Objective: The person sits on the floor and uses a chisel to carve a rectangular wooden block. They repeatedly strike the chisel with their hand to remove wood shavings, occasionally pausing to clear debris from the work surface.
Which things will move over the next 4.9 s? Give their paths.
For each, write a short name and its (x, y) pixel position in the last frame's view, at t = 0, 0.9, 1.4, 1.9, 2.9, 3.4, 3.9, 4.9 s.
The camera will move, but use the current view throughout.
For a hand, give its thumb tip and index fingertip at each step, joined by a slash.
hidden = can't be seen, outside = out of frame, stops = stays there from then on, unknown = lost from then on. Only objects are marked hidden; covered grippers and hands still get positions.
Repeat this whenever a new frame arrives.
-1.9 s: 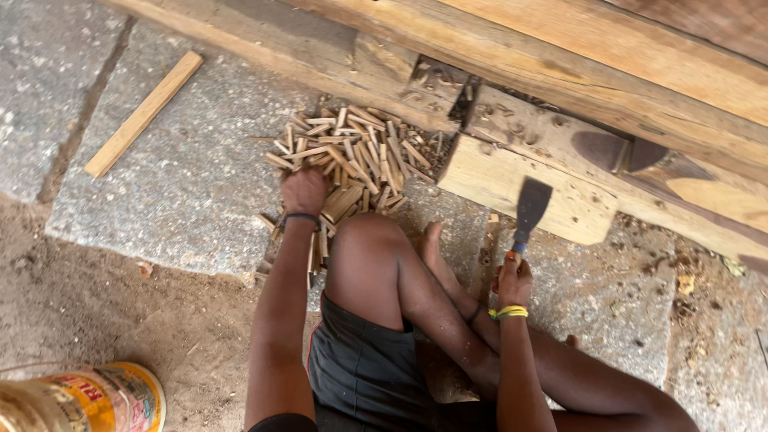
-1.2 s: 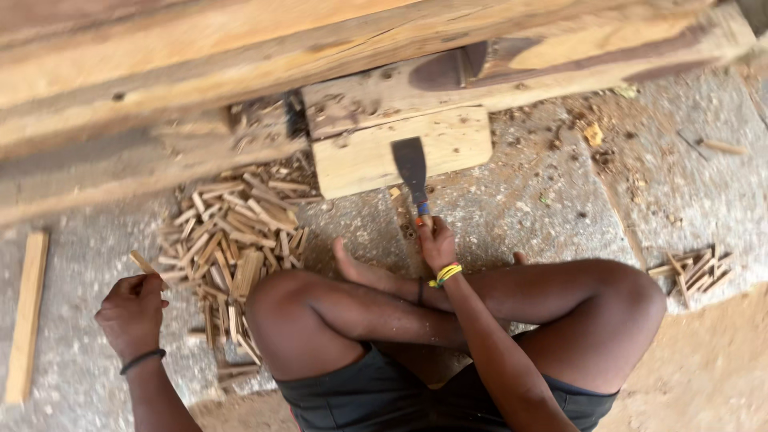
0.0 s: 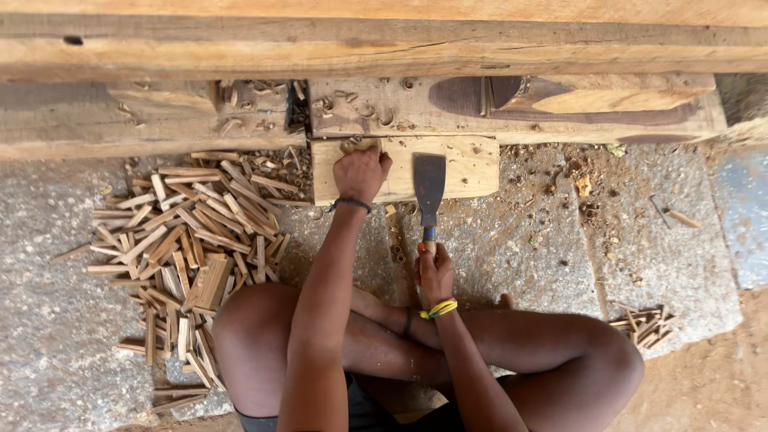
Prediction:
wide-bladed chisel with wooden handle: (428, 214) (419, 217) (417, 220) (423, 221) (409, 231) (406, 231) (403, 232) (396, 226)
small thin wooden peg: (379, 149) (373, 147) (376, 167) (384, 162) (377, 155) stops
left hand: (389, 156)/(370, 163) (381, 146)/(363, 157) (381, 188)/(370, 155) (382, 181)/(380, 160) (451, 234)/(435, 228) (448, 231)/(429, 228) (446, 231)/(424, 230) (441, 226)/(420, 223)
right hand: (423, 246)/(420, 253) (413, 251)/(410, 254) (414, 260)/(412, 257) (419, 259)/(414, 257) (420, 267)/(411, 277) (417, 267)/(409, 274) (415, 267)/(407, 277) (403, 262)/(395, 277)

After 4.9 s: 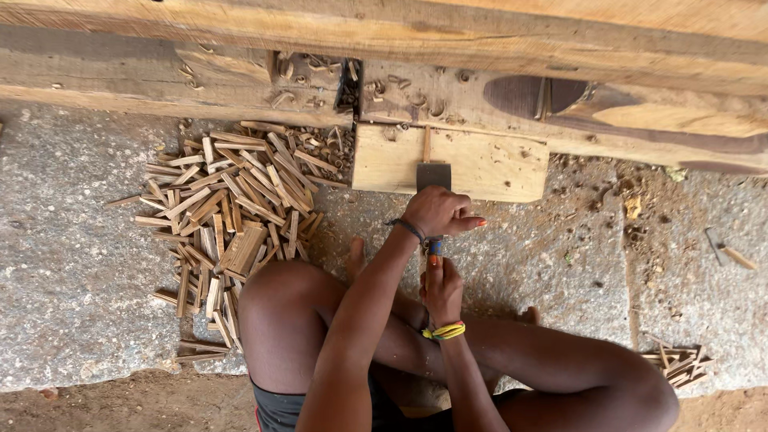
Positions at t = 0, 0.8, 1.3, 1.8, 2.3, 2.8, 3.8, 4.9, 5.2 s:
wide-bladed chisel with wooden handle: (434, 220) (432, 186) (471, 204) (450, 220) (451, 219) (447, 220) (441, 212) (445, 181) (462, 210)
left hand: (480, 225)/(458, 219) (482, 178)/(456, 170) (512, 216)/(493, 212) (491, 222)/(476, 219) (494, 222)/(482, 218) (489, 217)/(462, 219) (483, 209)/(463, 207) (480, 185)/(467, 180) (445, 166)/(439, 149)
right hand: (437, 257)/(426, 271) (432, 221)/(424, 232) (476, 248)/(460, 249) (459, 253)/(446, 263) (461, 256)/(449, 264) (458, 256)/(446, 266) (443, 246)/(434, 262) (451, 217)/(438, 228) (461, 249)/(449, 253)

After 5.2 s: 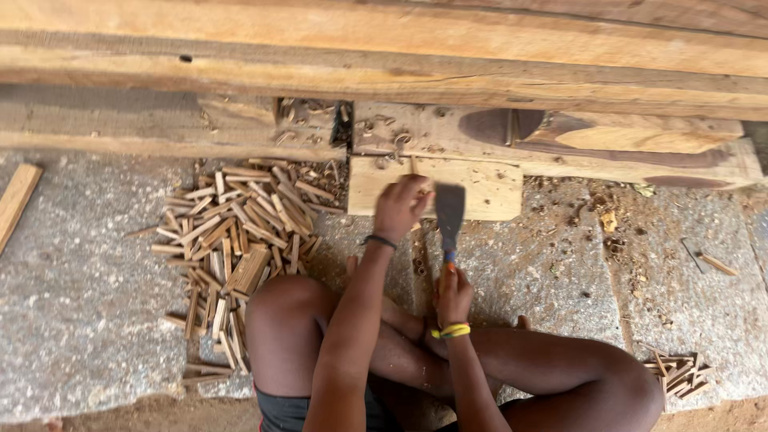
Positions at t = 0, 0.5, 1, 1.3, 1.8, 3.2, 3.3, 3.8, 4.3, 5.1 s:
wide-bladed chisel with wooden handle: (449, 233) (448, 242) (442, 250) (440, 251) (482, 240) (436, 242) (437, 241) (427, 238) (428, 219) (448, 239)
left hand: (430, 193)/(424, 179) (417, 201)/(404, 178) (411, 197)/(395, 182) (408, 197)/(397, 179) (447, 198)/(438, 176) (472, 236)/(454, 239) (471, 238)/(451, 240) (464, 238)/(447, 233) (466, 214)/(443, 213) (487, 250)/(474, 242)
right hand: (451, 268)/(440, 273) (450, 270)/(439, 279) (449, 281)/(442, 292) (451, 282)/(442, 288) (484, 270)/(470, 275) (452, 273)/(438, 281) (452, 272)/(438, 280) (433, 268)/(426, 285) (431, 244)/(422, 261) (454, 269)/(443, 268)

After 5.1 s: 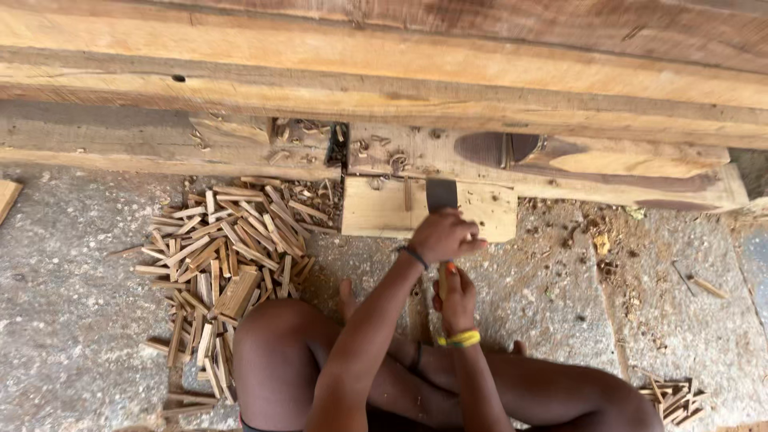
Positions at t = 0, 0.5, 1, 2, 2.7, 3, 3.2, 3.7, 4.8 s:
wide-bladed chisel with wooden handle: (445, 235) (441, 242) (438, 236) (428, 233) (427, 226) (427, 220) (426, 218) (423, 206) (528, 256)
left hand: (486, 246)/(472, 238) (480, 241)/(462, 241) (476, 231)/(459, 233) (466, 224)/(455, 223) (464, 218)/(447, 221) (466, 213)/(448, 213) (465, 211)/(446, 211) (462, 191)/(442, 193) (409, 207)/(404, 200)
right hand: (452, 267)/(440, 266) (456, 276)/(447, 268) (455, 273)/(449, 254) (437, 271)/(434, 257) (436, 265)/(431, 255) (435, 256)/(431, 246) (433, 253)/(430, 245) (425, 237)/(423, 231) (522, 292)/(507, 279)

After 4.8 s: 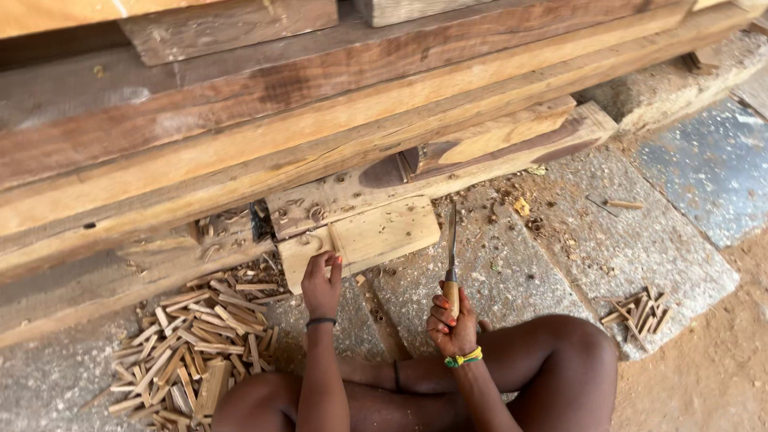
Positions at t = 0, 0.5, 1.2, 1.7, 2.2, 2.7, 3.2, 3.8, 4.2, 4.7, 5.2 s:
wide-bladed chisel with wooden handle: (452, 258) (418, 268) (411, 263) (409, 265) (373, 284) (370, 281) (368, 283) (371, 279) (365, 282) (369, 279) (371, 281)
small thin wooden peg: (334, 240) (328, 237) (325, 234) (324, 232) (319, 227) stops
left hand: (338, 260)/(332, 256) (352, 254)/(347, 250) (343, 249)/(324, 238) (336, 251)/(317, 243) (399, 264)/(393, 242) (393, 259)/(389, 264) stops
right hand: (463, 291)/(444, 285) (424, 292)/(423, 294) (411, 290)/(413, 283) (411, 292)/(422, 274) (387, 310)/(385, 291) (388, 311)/(386, 292) (386, 312)/(382, 295) (395, 301)/(390, 288) (377, 311)/(380, 292) (388, 305)/(386, 288) (388, 309)/(386, 291)

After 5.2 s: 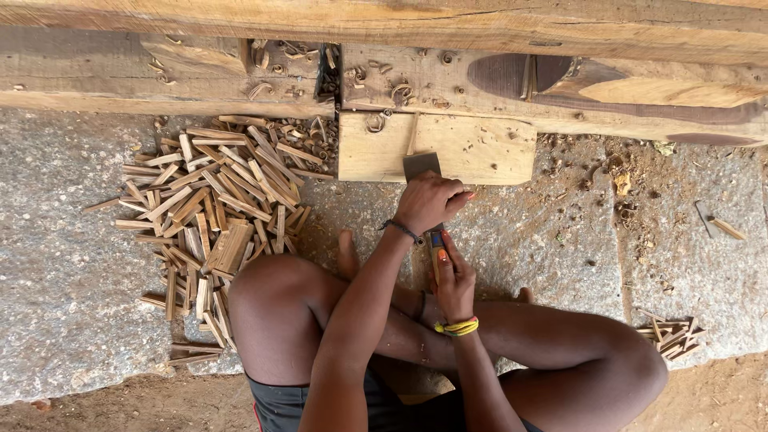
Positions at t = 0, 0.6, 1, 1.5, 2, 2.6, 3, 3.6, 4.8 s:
wide-bladed chisel with wooden handle: (433, 214) (434, 212) (432, 213) (432, 210) (435, 197) (435, 183) (441, 181) (470, 180) (478, 207)
left hand: (469, 196)/(457, 196) (472, 194)/(459, 195) (472, 196)/(456, 195) (474, 194)/(456, 193) (476, 181)/(456, 183) (476, 168)/(463, 165) (481, 167)/(465, 166) (454, 178)/(445, 162) (415, 159)/(400, 144)
right hand: (443, 255)/(446, 233) (444, 253)/(448, 232) (439, 254)/(445, 233) (435, 251)/(443, 230) (439, 238)/(445, 218) (438, 220)/(441, 203) (442, 218)/(446, 202) (480, 217)/(474, 199) (479, 238)/(486, 219)

